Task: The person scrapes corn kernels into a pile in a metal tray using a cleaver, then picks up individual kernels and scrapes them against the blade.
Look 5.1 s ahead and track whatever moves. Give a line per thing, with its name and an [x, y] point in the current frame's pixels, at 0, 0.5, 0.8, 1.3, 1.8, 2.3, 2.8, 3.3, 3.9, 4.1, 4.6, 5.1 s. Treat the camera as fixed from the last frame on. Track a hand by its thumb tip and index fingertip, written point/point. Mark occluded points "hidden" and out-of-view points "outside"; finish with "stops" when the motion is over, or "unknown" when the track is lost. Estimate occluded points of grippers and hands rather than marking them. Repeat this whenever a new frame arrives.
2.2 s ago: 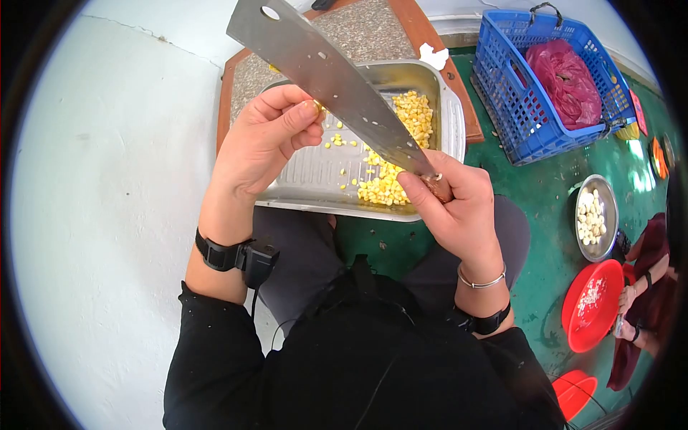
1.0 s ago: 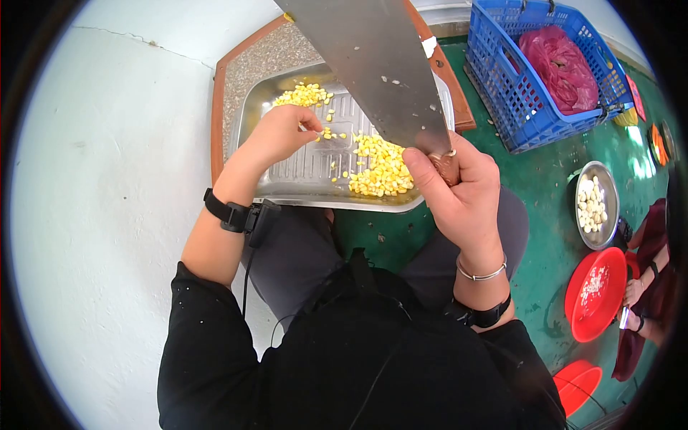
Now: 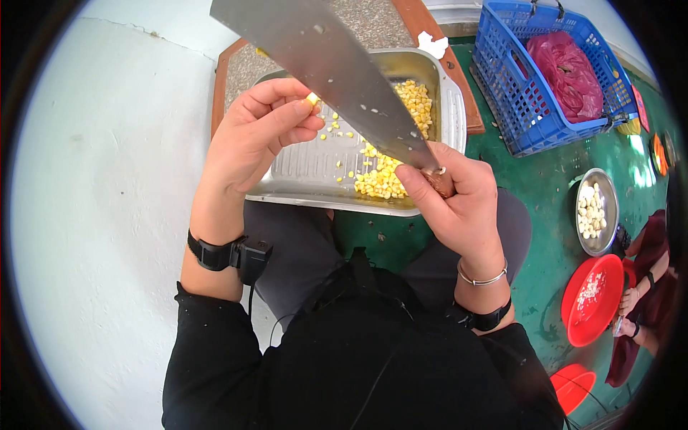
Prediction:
steel cleaver with wooden handle: [342, 77] [326, 94] [331, 93] [409, 80] [418, 77] [410, 79] [408, 78] [388, 76] [370, 78] [368, 77] [358, 79] [359, 80]
yellow corn kernel: [312, 99] [319, 117] [329, 124] hidden hidden hidden hidden hidden hidden hidden hidden hidden
yellow corn kernel: hidden hidden hidden hidden hidden hidden hidden [348, 90] [340, 92] [340, 92] [350, 112] [353, 115]
left hand: [298, 104]/[311, 89] [305, 121]/[312, 112] [317, 128]/[328, 110] [347, 142]/[358, 132] [314, 128]/[319, 117] [331, 136]/[333, 125] [347, 137]/[346, 131] [334, 92]/[346, 85] [324, 93]/[339, 88] [324, 99]/[337, 88] [335, 109]/[341, 104] [347, 121]/[353, 108]
right hand: [404, 174]/[404, 147] [402, 180]/[398, 151] [404, 183]/[400, 154] [421, 162]/[427, 137] [425, 157]/[437, 139] [421, 159]/[429, 136] [421, 159]/[427, 136] [416, 162]/[420, 137] [413, 164]/[417, 137] [414, 165]/[419, 137] [412, 168]/[415, 142] [413, 172]/[413, 146]

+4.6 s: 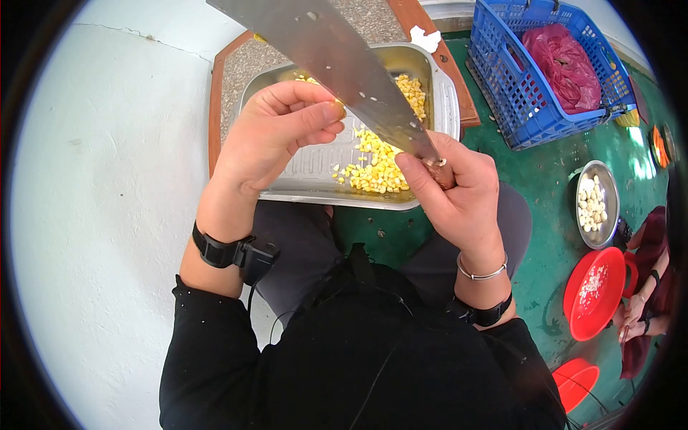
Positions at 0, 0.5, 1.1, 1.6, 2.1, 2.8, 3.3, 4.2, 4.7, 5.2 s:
steel cleaver with wooden handle: [346, 73] [347, 73] [381, 66] [397, 68] [387, 64] [354, 72] [354, 73] [344, 76] [330, 82] [330, 82]
yellow corn kernel: [340, 106] [343, 109] [360, 104] hidden hidden hidden hidden hidden hidden hidden
yellow corn kernel: hidden hidden hidden hidden [341, 110] [327, 95] [344, 107] [337, 108] [309, 96] [312, 97]
left hand: [325, 104]/[330, 98] [336, 115]/[343, 102] [346, 118]/[354, 109] [322, 110]/[328, 100] [335, 111]/[340, 106] [311, 95]/[327, 85] [326, 106]/[341, 98] [320, 110]/[339, 98] [292, 99]/[308, 85] [294, 97]/[309, 88]
right hand: [403, 160]/[406, 133] [405, 164]/[404, 138] [411, 152]/[418, 130] [418, 149]/[422, 125] [413, 148]/[417, 126] [402, 161]/[405, 135] [407, 162]/[407, 134] [405, 165]/[404, 139] stops

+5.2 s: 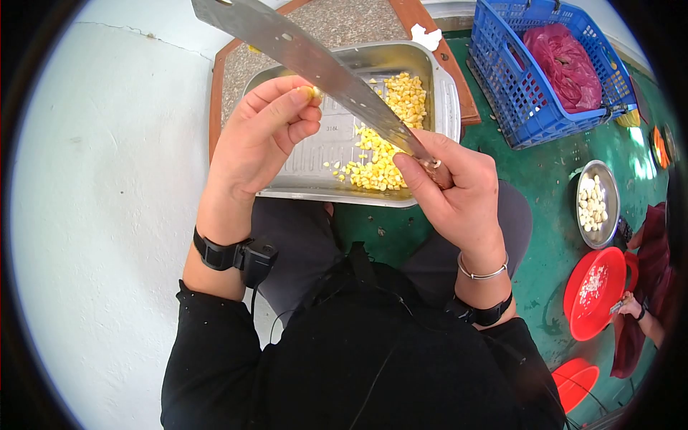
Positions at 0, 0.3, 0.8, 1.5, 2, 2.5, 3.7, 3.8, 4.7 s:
steel cleaver with wooden handle: [331, 77] [327, 82] [330, 78] [340, 70] [325, 80] [318, 85] [411, 69] stops
yellow corn kernel: [313, 92] [303, 88] [313, 93] [336, 106] [324, 101] hidden hidden hidden hidden
left hand: [295, 93]/[310, 83] [287, 87]/[298, 78] [298, 94]/[305, 84] [324, 108]/[335, 96] [314, 101]/[322, 96] [329, 123]/[339, 107] [324, 166]/[326, 161] [343, 165]/[348, 161] [293, 135]/[292, 127]
right hand: [404, 162]/[402, 136] [403, 164]/[402, 138] [404, 164]/[403, 138] [406, 162]/[407, 133] [404, 166]/[402, 135] [399, 171]/[396, 142] [418, 146]/[425, 132] stops

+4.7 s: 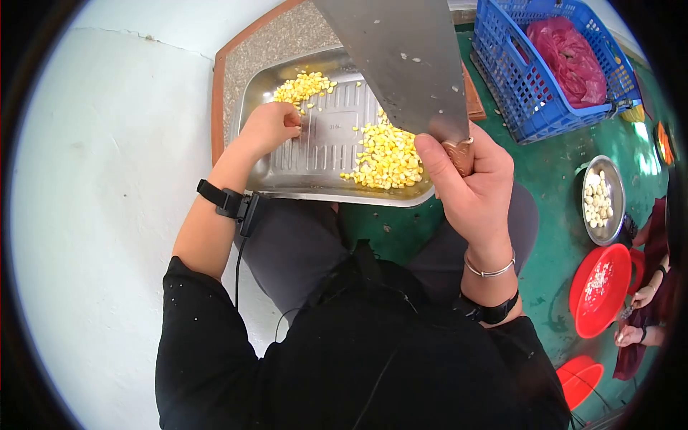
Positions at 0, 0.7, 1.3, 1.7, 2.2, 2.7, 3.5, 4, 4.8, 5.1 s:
steel cleaver with wooden handle: [411, 67] [402, 67] [397, 67] [342, 69] [332, 79] [325, 79] [345, 72] [344, 71] [343, 68] [334, 73]
yellow corn kernel: hidden hidden hidden [309, 90] [310, 97] [320, 110] hidden hidden hidden hidden
yellow corn kernel: hidden hidden hidden hidden hidden hidden hidden [331, 131] [316, 96] [318, 100]
left hand: [296, 134]/[294, 126] [303, 115]/[302, 103] [327, 124]/[329, 119] [294, 96]/[311, 82] [292, 103]/[305, 89] [303, 116]/[311, 104] [320, 119]/[331, 107] [328, 134]/[327, 127] [308, 101]/[317, 93] [306, 105]/[312, 95]
right hand: [418, 145]/[425, 128] [413, 145]/[422, 133] [411, 146]/[420, 128] [398, 156]/[400, 129] [399, 164]/[396, 139] [398, 167]/[395, 140] [400, 163]/[401, 135] unknown

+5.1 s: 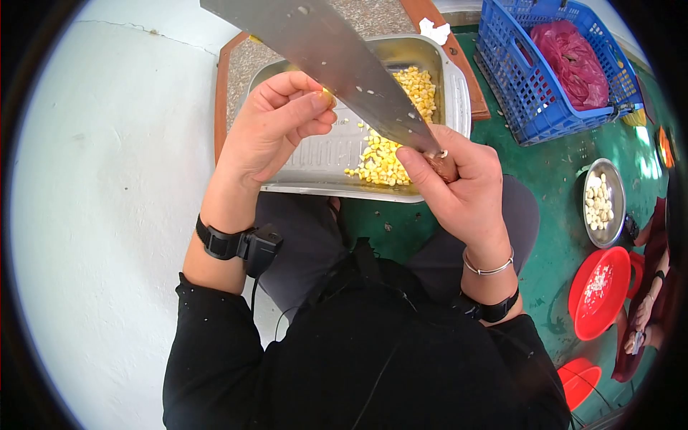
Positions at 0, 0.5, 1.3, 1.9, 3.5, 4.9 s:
steel cleaver with wooden handle: [344, 67] [339, 71] [352, 65] [398, 63] [418, 64] [423, 65]
yellow corn kernel: [327, 94] [345, 111] hidden hidden hidden hidden
left hand: [315, 97]/[322, 88] [336, 116]/[338, 104] [332, 116]/[345, 108] [303, 120]/[310, 108] [346, 124]/[359, 118] [338, 127]/[339, 120]
right hand: [405, 156]/[404, 128] [406, 160]/[404, 131] [406, 156]/[408, 130] [419, 143]/[424, 119] [421, 124]/[427, 136] [422, 122]/[423, 128]

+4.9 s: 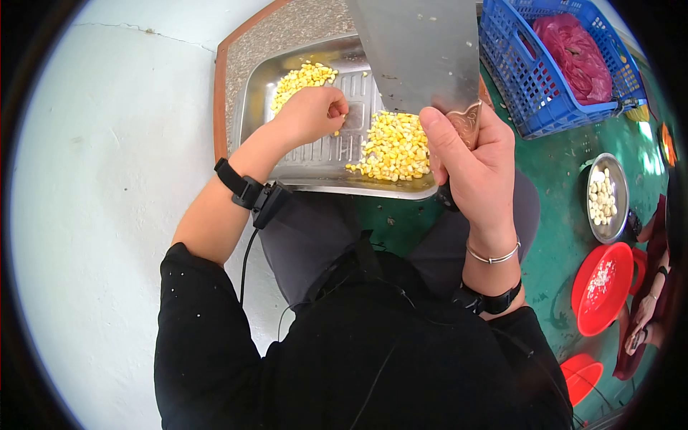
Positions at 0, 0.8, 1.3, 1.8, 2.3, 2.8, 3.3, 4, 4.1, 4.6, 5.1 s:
steel cleaver with wooden handle: [426, 58] [351, 71] [338, 86] [336, 93] [329, 90] [347, 78] [357, 72] [354, 73] [355, 74] [358, 73] [350, 75]
yellow corn kernel: hidden [317, 84] [318, 101] [313, 97] [323, 107] [347, 117] hidden hidden hidden hidden hidden
left hand: [339, 121]/[340, 114] [303, 87]/[315, 79] [301, 94]/[310, 87] [294, 94]/[302, 87] [303, 104]/[320, 89] [334, 117]/[347, 92] [317, 132]/[318, 122] [336, 129]/[335, 119] [335, 128]/[333, 121] [346, 129]/[350, 119] [327, 91]/[344, 84]
right hand: [426, 117]/[427, 123] [401, 150]/[406, 139] [413, 168]/[411, 141] [420, 171]/[416, 145] [413, 166]/[409, 140] [418, 163]/[416, 136] [424, 162]/[422, 134] [419, 155]/[417, 129] stops

